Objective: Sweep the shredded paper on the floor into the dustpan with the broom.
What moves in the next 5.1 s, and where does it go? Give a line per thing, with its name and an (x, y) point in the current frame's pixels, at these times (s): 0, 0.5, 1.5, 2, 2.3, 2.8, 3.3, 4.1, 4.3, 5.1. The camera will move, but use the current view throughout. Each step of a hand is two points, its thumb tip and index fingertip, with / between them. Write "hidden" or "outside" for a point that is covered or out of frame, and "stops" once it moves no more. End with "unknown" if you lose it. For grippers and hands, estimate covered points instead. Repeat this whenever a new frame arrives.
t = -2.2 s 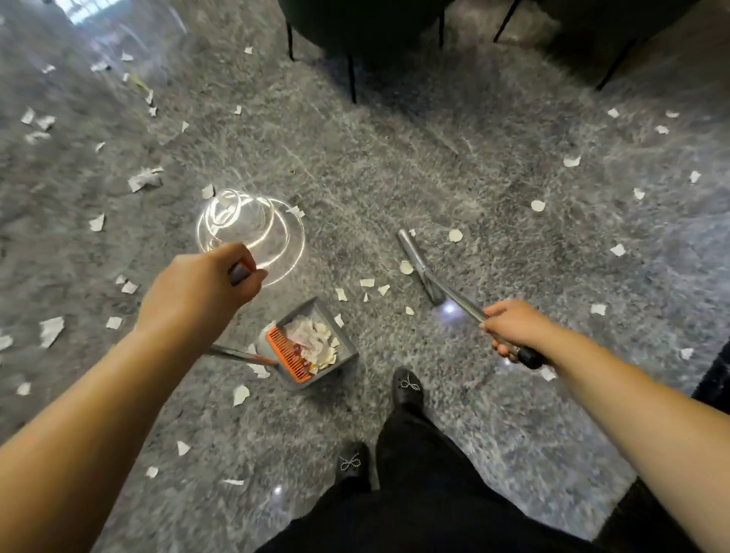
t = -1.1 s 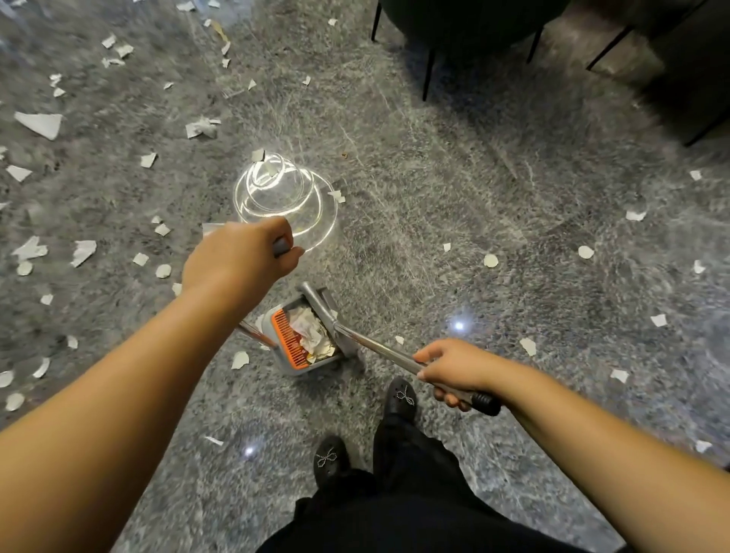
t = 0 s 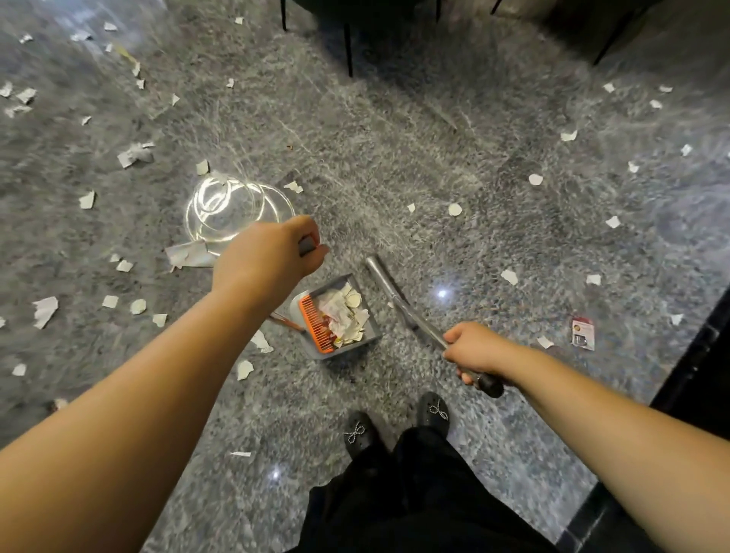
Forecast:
broom with metal handle: (413, 316) (419, 321) (664, 260) (633, 242) (647, 246) outside outside outside outside (589, 159)
gray dustpan with orange comb: (333, 318) (357, 323) (615, 225) (641, 204) (649, 201) outside outside outside outside (524, 117)
pile of paper scraps: (343, 315) (365, 321) (624, 226) (648, 205) (656, 201) outside outside outside outside (530, 118)
left hand: (324, 244)/(306, 243) (332, 238)/(317, 240) (640, 155)/(618, 150) (649, 132)/(631, 129) (660, 137)/(647, 132) outside outside outside outside (504, 22)/(494, 19)
right hand: (453, 355)/(445, 355) (472, 367)/(463, 347) (699, 305)/(683, 293) (687, 283)/(665, 273) (690, 295)/(675, 283) outside outside outside outside (618, 187)/(608, 183)

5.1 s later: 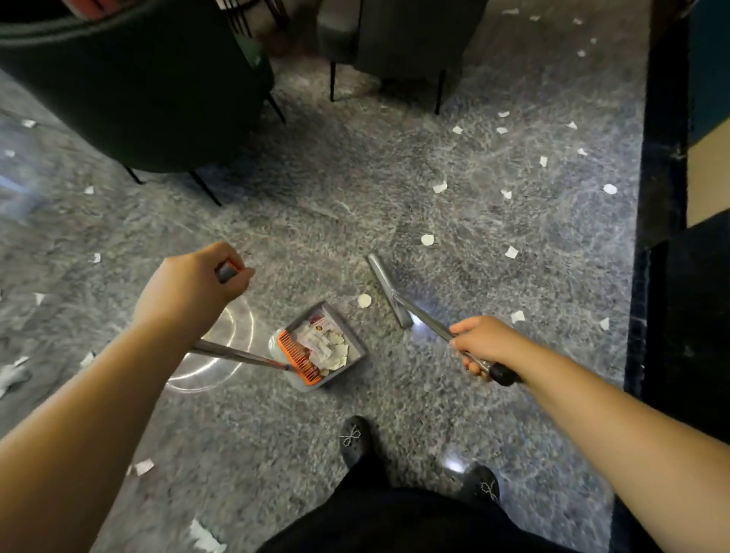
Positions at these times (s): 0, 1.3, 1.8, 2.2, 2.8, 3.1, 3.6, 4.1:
broom with metal handle: (420, 315) (321, 325) (442, 288) (587, 273) (719, 287) outside (662, 280) (595, 273)
gray dustpan with orange comb: (316, 347) (249, 334) (387, 280) (525, 247) (609, 241) (618, 238) (608, 231) (580, 224)
pile of paper scraps: (323, 345) (255, 332) (392, 280) (528, 247) (616, 242) (625, 238) (615, 233) (587, 224)
left hand: (251, 270)/(238, 272) (208, 263)/(193, 266) (349, 217)/(337, 217) (508, 188)/(494, 185) (615, 175)/(598, 172) (599, 181)/(589, 177) (599, 176)/(585, 172) (596, 170)/(578, 168)
right hand: (454, 344)/(449, 330) (373, 350)/(368, 334) (484, 327)/(478, 315) (630, 313)/(623, 302) outside outside (688, 324)/(679, 322) (631, 308)/(619, 307)

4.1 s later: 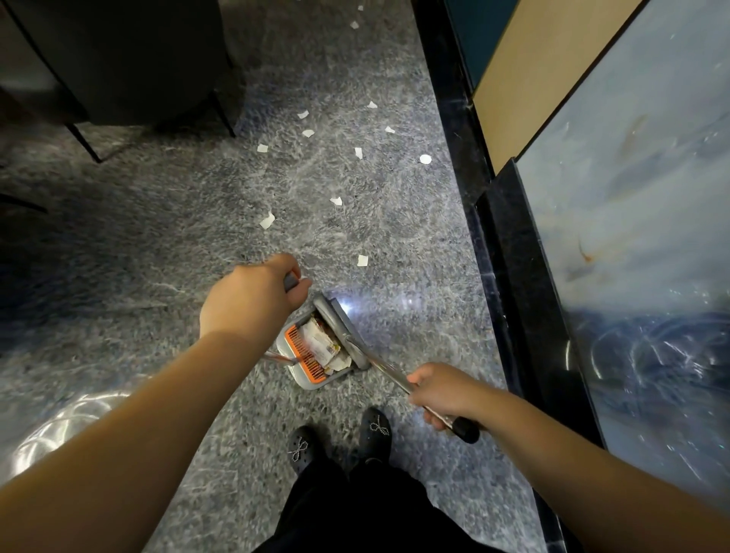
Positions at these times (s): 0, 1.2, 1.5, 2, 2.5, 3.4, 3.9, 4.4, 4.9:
broom with metal handle: (374, 360) (286, 257) (269, 204) (247, 186) (241, 270) (132, 335) outside outside outside
gray dustpan with orange comb: (316, 350) (151, 316) (153, 274) (150, 252) (148, 283) (14, 393) outside outside outside
pile of paper scraps: (324, 345) (156, 313) (156, 271) (156, 250) (152, 278) (18, 383) outside outside outside
left hand: (309, 278)/(291, 280) (70, 261)/(59, 267) (82, 226)/(69, 236) (96, 224)/(78, 233) (90, 237)/(73, 247) outside outside outside unknown
right hand: (413, 397)/(409, 388) (322, 272)/(322, 261) (304, 213)/(303, 207) (281, 189)/(282, 195) (282, 278)/(275, 278) (180, 321)/(176, 318) outside outside outside

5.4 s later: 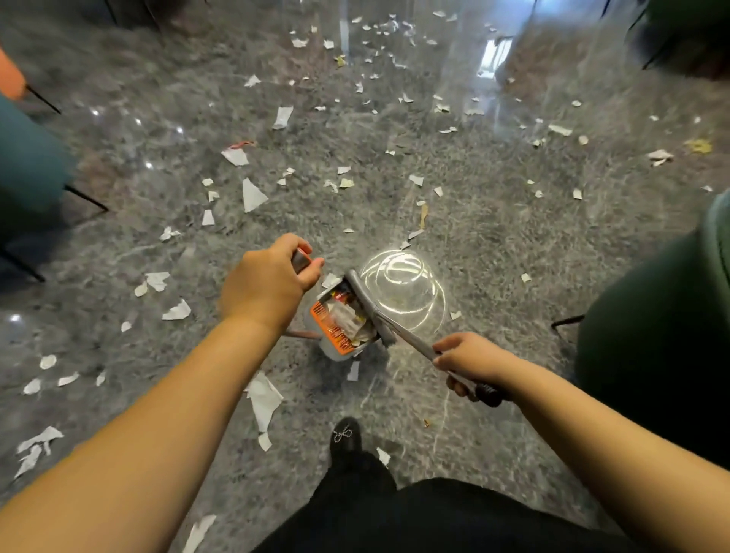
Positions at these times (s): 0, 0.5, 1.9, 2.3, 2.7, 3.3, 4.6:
broom with metal handle: (399, 331) (370, 208) outside outside outside outside outside
gray dustpan with orange comb: (342, 319) (325, 176) outside outside outside outside outside
pile of paper scraps: (347, 316) (329, 174) outside outside outside outside outside
left hand: (321, 258)/(306, 252) (311, 127)/(302, 126) outside outside outside outside outside
right hand: (441, 364)/(440, 366) (399, 231)/(400, 236) outside/(397, 7) outside outside outside outside

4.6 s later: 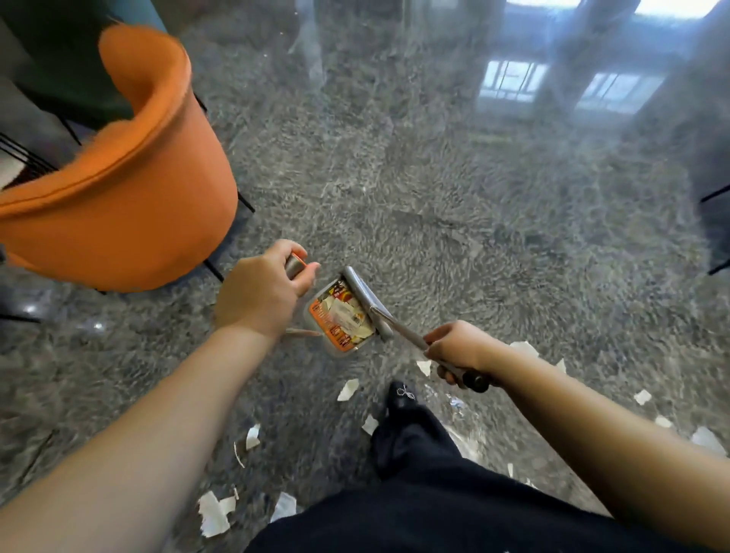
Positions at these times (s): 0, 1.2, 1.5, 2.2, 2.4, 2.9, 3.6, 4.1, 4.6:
broom with metal handle: (395, 324) (313, 43) (312, 1) outside outside outside outside outside outside
gray dustpan with orange comb: (341, 316) (277, 16) outside outside outside outside outside outside outside
pile of paper scraps: (346, 314) (280, 14) outside outside outside outside outside outside outside
left hand: (315, 262)/(303, 256) outside outside outside outside outside outside outside outside
right hand: (433, 356)/(423, 353) (333, 52)/(331, 61) (330, 6)/(329, 16) outside outside outside outside outside outside

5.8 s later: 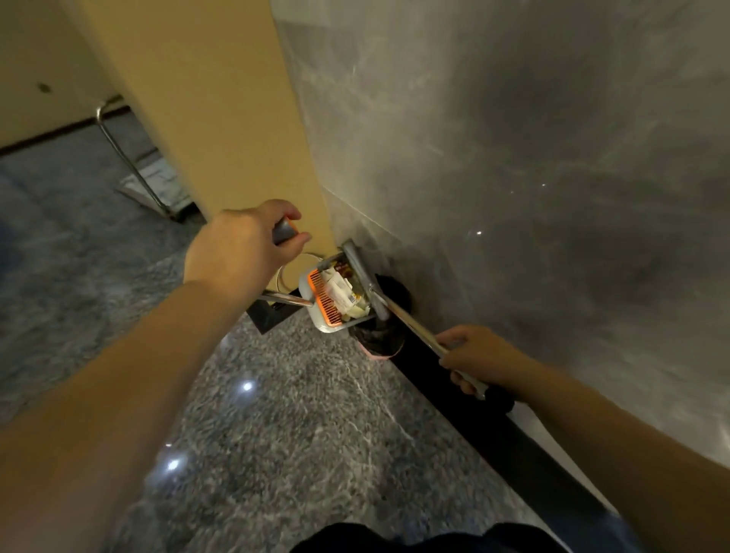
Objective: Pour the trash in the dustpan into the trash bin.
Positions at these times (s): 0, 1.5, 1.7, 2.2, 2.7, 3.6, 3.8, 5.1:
broom with metal handle: (397, 310) (494, 251) (495, 253) (494, 255) (498, 249) (493, 256) (494, 256) (499, 252)
gray dustpan with orange comb: (338, 294) (470, 231) (470, 230) (473, 230) (467, 224) stops
pile of paper scraps: (344, 292) (477, 232) (479, 234) (483, 233) (477, 227) (477, 232) (479, 233) hidden
left hand: (308, 234)/(292, 212) (464, 184)/(445, 175) (461, 184)/(444, 176) (462, 177)/(444, 167) (458, 171)/(443, 161) (459, 171)/(442, 162) (460, 176)/(444, 166) (460, 160)/(443, 150)
right hand: (441, 360)/(434, 344) (532, 280)/(522, 281) (530, 282)/(522, 282) (528, 282)/(520, 281) (526, 280)/(518, 277) (522, 286)/(511, 287) (523, 285)/(513, 284) (524, 280)/(513, 281)

